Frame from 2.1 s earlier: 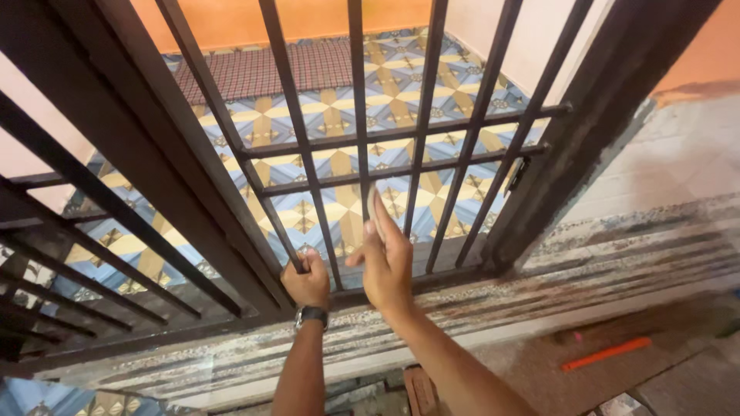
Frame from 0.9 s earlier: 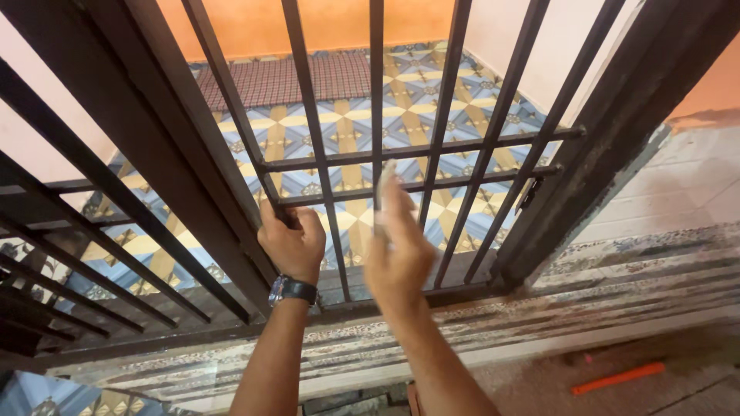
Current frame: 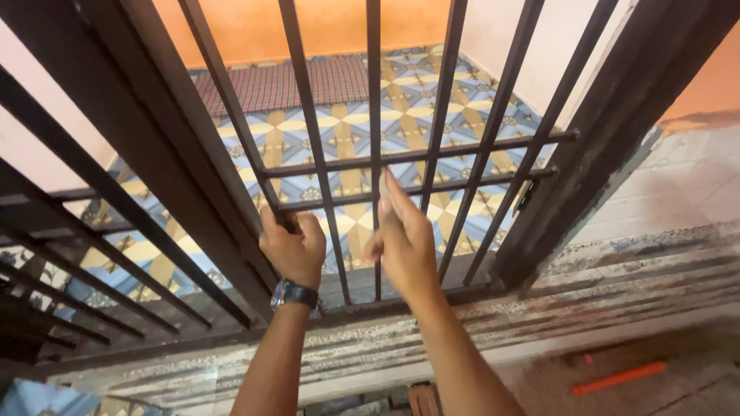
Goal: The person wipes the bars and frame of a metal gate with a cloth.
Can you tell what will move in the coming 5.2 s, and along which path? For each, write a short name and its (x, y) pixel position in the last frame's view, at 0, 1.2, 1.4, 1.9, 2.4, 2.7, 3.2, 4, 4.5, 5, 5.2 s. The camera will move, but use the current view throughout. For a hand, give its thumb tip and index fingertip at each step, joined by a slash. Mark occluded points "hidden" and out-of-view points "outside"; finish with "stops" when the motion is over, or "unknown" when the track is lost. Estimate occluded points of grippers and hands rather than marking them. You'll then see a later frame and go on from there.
small off-white cloth: (384, 180) (391, 131) (382, 122) (376, 106) (376, 127) (397, 165) (393, 88) (373, 142) (374, 189) (372, 178) (376, 192)
right hand: (384, 204)/(385, 174) (389, 196)/(407, 146) (372, 166)/(392, 119) (367, 174)/(379, 126) (372, 177)/(366, 134) (386, 179)/(356, 148) (391, 122)/(366, 99) (363, 164)/(335, 146) (358, 206)/(341, 204) (359, 198)/(351, 184) (369, 223)/(360, 201)

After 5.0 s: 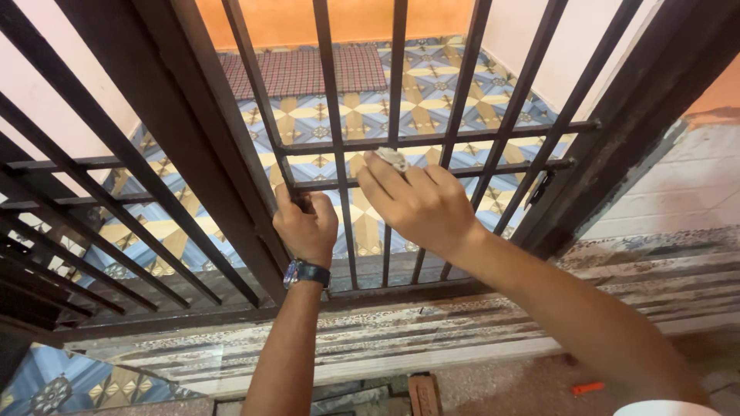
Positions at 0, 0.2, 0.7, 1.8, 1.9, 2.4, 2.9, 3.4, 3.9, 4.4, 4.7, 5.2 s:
small off-white cloth: (392, 159) (394, 174) (392, 189) (399, 193) (399, 204) (399, 230) (397, 247) (399, 250) (397, 255) (396, 256) (393, 273) (391, 285)
right hand: (378, 179)/(370, 164) (386, 206)/(377, 183) (385, 197)/(376, 195) (391, 203)/(401, 193) (389, 208)/(398, 200) (386, 229)/(399, 222) (385, 244)/(395, 239) (386, 249)/(396, 243) (386, 254)/(396, 250) (384, 256)/(394, 254) (382, 269)/(393, 267) (380, 282)/(388, 278)

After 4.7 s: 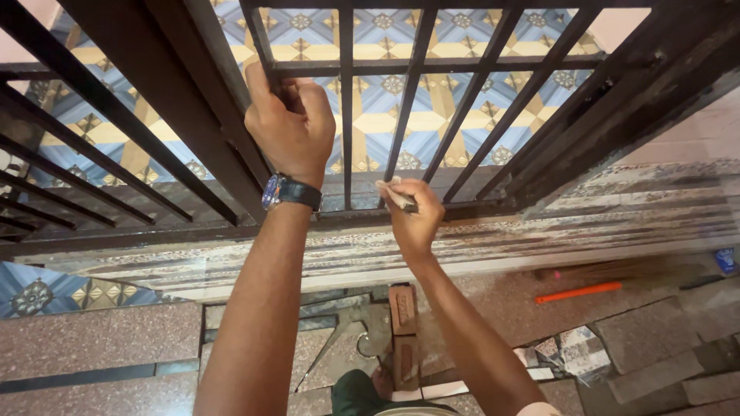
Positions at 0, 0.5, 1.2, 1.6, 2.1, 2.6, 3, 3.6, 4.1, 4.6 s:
small off-white cloth: (393, 194) (389, 207) (385, 217) (382, 243) (371, 265) (372, 208) (368, 211) (369, 208) (363, 200) (363, 201)
left hand: (297, 74)/(288, 79) (294, 74)/(282, 73) (301, 78)/(292, 81) (302, 87)/(293, 88) (371, 276)/(373, 261) (362, 221)/(370, 203) (371, 233)/(376, 200) (368, 232)/(377, 204) (359, 227)/(370, 198) (357, 214)/(367, 200)
right hand: (381, 189)/(393, 188) (377, 202)/(386, 199) (380, 214)/(387, 210) (396, 235)/(396, 234) (382, 265)/(385, 260) (418, 251)/(417, 243) (438, 248)/(439, 228) (413, 230)/(425, 201) stops

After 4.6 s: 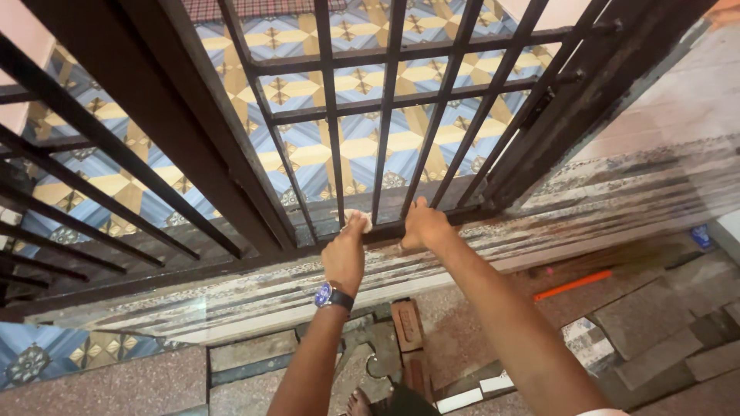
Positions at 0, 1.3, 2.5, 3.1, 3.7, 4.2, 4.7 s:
small off-white cloth: (357, 221) (368, 213) (373, 187) (370, 195) (380, 177) (388, 150) (384, 129)
left hand: (354, 233)/(361, 219) (379, 224)/(371, 211) (381, 198)/(371, 178) (380, 206)/(370, 190) (386, 193)/(375, 169) (392, 175)/(381, 147) (390, 153)/(376, 126)
right hand: (408, 243)/(416, 208) (405, 246)/(409, 204) (405, 244)/(404, 205) (395, 242)/(404, 204) (401, 240)/(395, 231) (397, 239)/(390, 231) (397, 241)/(388, 229)

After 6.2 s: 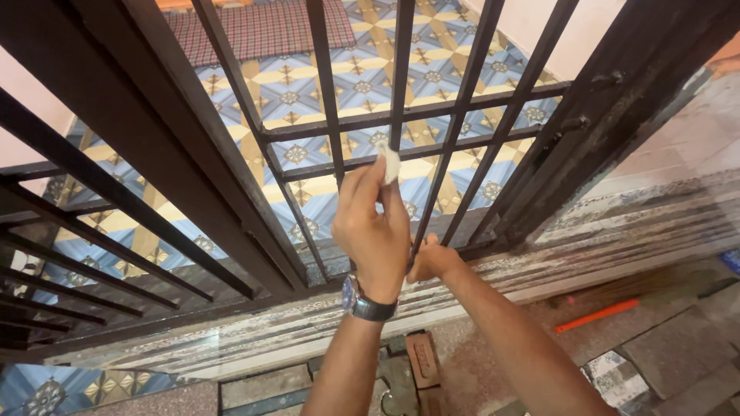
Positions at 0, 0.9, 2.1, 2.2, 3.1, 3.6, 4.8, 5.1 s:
small off-white cloth: (388, 162) (381, 146) (395, 58) (396, 51) (351, 119) (364, 133) (360, 166) (363, 176)
left hand: (387, 175)/(382, 153) (389, 151)/(382, 130) (394, 97)/(380, 60) (396, 93)/(382, 56) (370, 145)/(376, 114) (371, 164)/(383, 126) (359, 192)/(374, 154) (361, 206)/(378, 175)
right hand: (411, 281)/(405, 241) (413, 284)/(419, 257) (414, 282)/(419, 249) (412, 283)/(420, 254) (418, 281)/(422, 250) (415, 277)/(418, 249) (405, 282)/(413, 239) (402, 282)/(415, 243)

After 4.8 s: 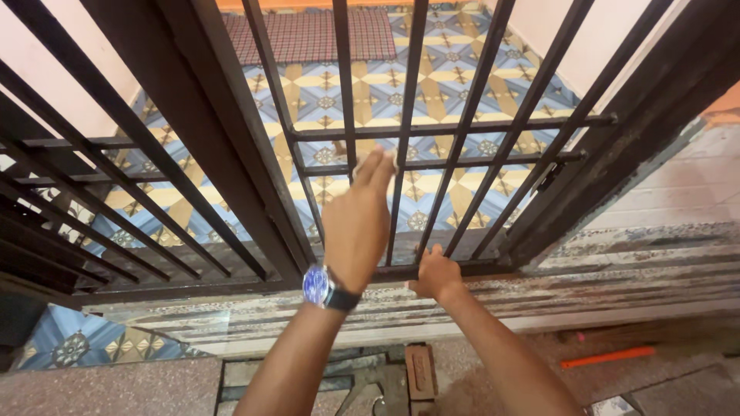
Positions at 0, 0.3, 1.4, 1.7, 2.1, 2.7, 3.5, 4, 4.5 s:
small off-white cloth: (373, 165) (375, 175) (373, 239) (357, 267) (370, 256) (371, 259) (373, 264) (369, 278) (368, 317)
left hand: (370, 189)/(388, 156) (370, 202)/(388, 176) (367, 258)/(371, 240) (365, 281)/(367, 267) (376, 277)/(376, 254) (370, 281)/(380, 258) (371, 287)/(379, 268) (368, 300)/(377, 287) (355, 319)/(358, 316)
right hand: (408, 286)/(421, 245) (405, 285)/(422, 250) (398, 286)/(423, 256) (399, 289)/(421, 250) (400, 288)/(421, 247) (400, 289)/(420, 243) (399, 289)/(418, 243) (398, 286)/(419, 252) (400, 319)/(376, 311)

